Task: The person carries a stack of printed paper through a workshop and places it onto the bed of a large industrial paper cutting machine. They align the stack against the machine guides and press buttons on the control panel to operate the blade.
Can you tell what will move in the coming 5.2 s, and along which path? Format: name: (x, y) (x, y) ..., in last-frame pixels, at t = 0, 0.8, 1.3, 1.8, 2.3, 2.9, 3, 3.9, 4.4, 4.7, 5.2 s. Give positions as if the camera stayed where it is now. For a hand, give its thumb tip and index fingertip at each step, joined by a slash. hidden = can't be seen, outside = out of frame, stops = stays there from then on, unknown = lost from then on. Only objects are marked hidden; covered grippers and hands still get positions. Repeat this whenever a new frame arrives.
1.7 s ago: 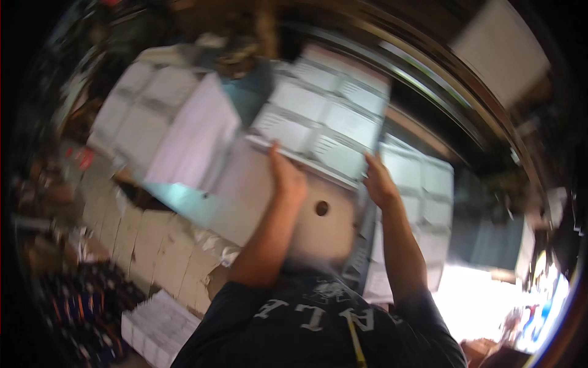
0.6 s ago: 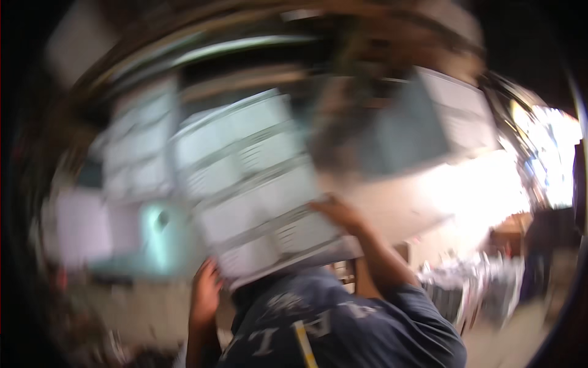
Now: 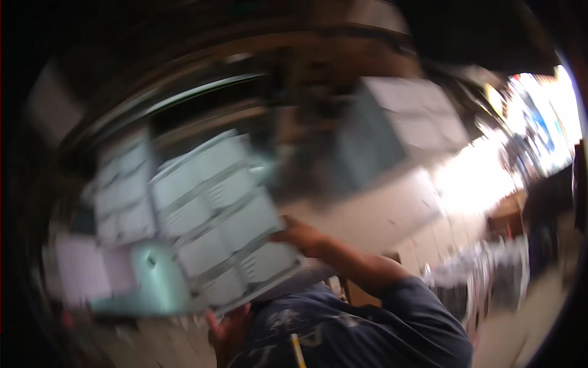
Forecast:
stack of printed paper sheets: (221, 221) (204, 229) (168, 225) (106, 215) (102, 189) (156, 184) (157, 177) (113, 203) (118, 195) (106, 200) (113, 195)
left hand: (206, 309)/(230, 300) (237, 295)/(238, 285) (203, 301)/(195, 291) (103, 268)/(103, 256) (97, 231)/(101, 224) (110, 246)/(111, 253) (115, 241)/(113, 252) (110, 248)/(112, 246) (105, 251)/(107, 239) (105, 252)/(110, 245) (93, 246)/(100, 241)
right hand: (270, 238)/(271, 224) (263, 182)/(255, 188) (241, 168)/(235, 163) (152, 162)/(158, 154) (143, 138)/(146, 143) (153, 130)/(158, 135) (151, 128)/(157, 133) (149, 139)/(157, 139) (159, 207)/(165, 191) (158, 235)/(169, 225) (154, 236)/(162, 224)

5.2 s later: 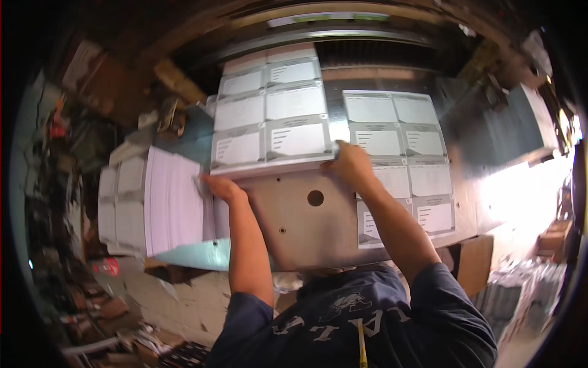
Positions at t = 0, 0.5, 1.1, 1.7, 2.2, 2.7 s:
left hand: (201, 174)/(208, 172) (192, 176)/(200, 168) (194, 186)/(204, 165) (204, 190)/(215, 169) (198, 189)/(208, 166) (190, 181)/(199, 165)
right hand: (323, 168)/(335, 157) (319, 138)/(329, 131) (314, 107)/(321, 110) (348, 62)/(338, 66) (341, 105)/(324, 104) (331, 103)/(322, 104)

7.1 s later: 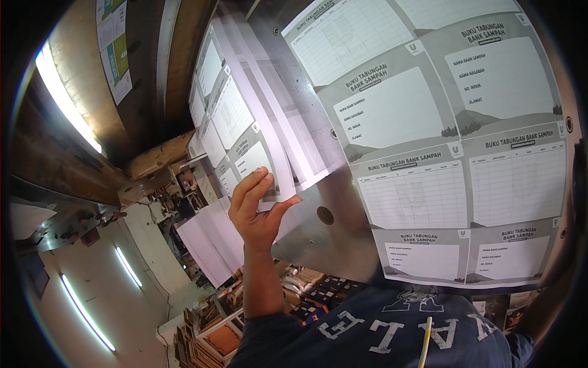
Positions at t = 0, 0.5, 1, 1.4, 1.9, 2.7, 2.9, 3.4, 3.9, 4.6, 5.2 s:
stack of printed paper sheets: hidden (234, 117) (231, 118) (200, 164) (200, 164) (200, 164) (200, 164) (200, 164) hidden hidden hidden
stack of printed paper sheets: (441, 138) (441, 138) (441, 138) (454, 144) (464, 142) (449, 182) (284, 198) (211, 122) (230, 124) (246, 111) (227, 122)

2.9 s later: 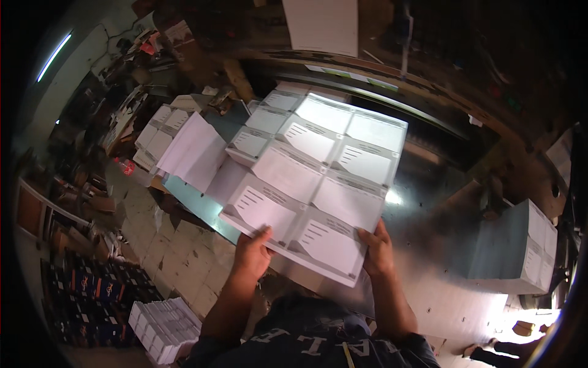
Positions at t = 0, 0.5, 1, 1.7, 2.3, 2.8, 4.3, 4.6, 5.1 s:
stack of printed paper sheets: (323, 177) (285, 118) (286, 129) (289, 133) (288, 128) (286, 133) (289, 131) (281, 130) (288, 128)
left hand: (269, 231)/(265, 213) (243, 134)/(248, 135) (233, 171)/(230, 145) (233, 164)/(232, 148) (233, 163)/(227, 135) (252, 173)/(249, 171) (255, 162)/(274, 163) (256, 168)/(273, 169) (254, 172)/(278, 166)
right hand: (360, 231)/(362, 210) (315, 130)/(314, 130) (308, 182)/(337, 162) (330, 146)/(341, 160) (292, 185)/(305, 179) (355, 138)/(345, 142) (331, 149)/(315, 158) (317, 135)/(298, 149) (327, 139)/(308, 151)

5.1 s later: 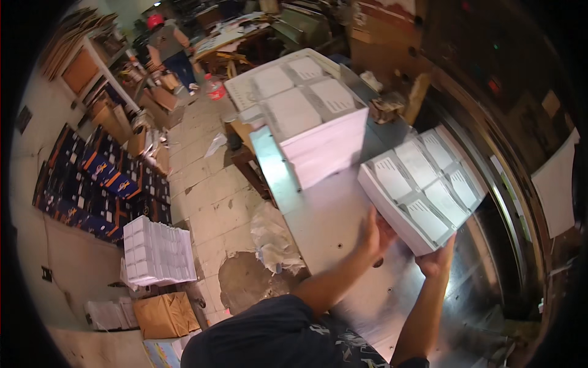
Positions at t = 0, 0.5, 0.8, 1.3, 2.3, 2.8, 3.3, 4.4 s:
left hand: (370, 205)/(393, 212) (380, 181)/(392, 195) (390, 193)/(389, 196) (390, 192)/(389, 195) (367, 195)/(369, 200) (379, 200)/(385, 183) (373, 201)/(377, 185) (378, 200)/(390, 182)
right hand: (455, 227)/(430, 221) (480, 207)/(454, 198) (461, 201)/(452, 198) (462, 201)/(450, 198) (455, 222)/(453, 216) (450, 221)/(454, 217) (450, 284)/(448, 270) (402, 296)/(402, 302)

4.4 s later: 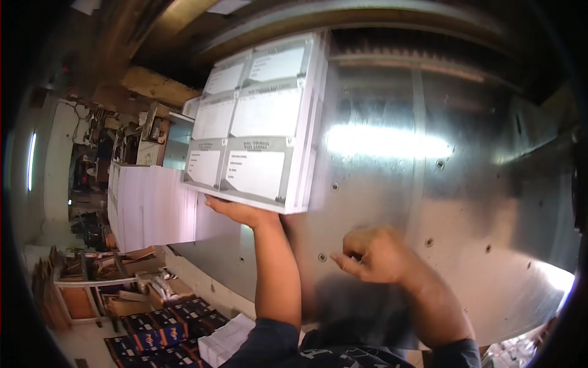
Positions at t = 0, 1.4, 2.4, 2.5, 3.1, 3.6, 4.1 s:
stack of printed paper sheets: (243, 115) (245, 132) (256, 173) (255, 173) (246, 172) (235, 170) (256, 137)
left hand: (205, 199)/(210, 166) (279, 212)/(269, 190) (272, 205)/(267, 189) (273, 205)/(267, 189) (274, 204)/(263, 193) (294, 214)/(266, 191) (292, 201)/(265, 190)
right hand: (338, 257)/(354, 257) (335, 247)/(351, 246) (347, 239)/(366, 245) (348, 239)/(367, 246) (351, 239)/(370, 244) (342, 242)/(359, 246) (334, 247)/(347, 245)

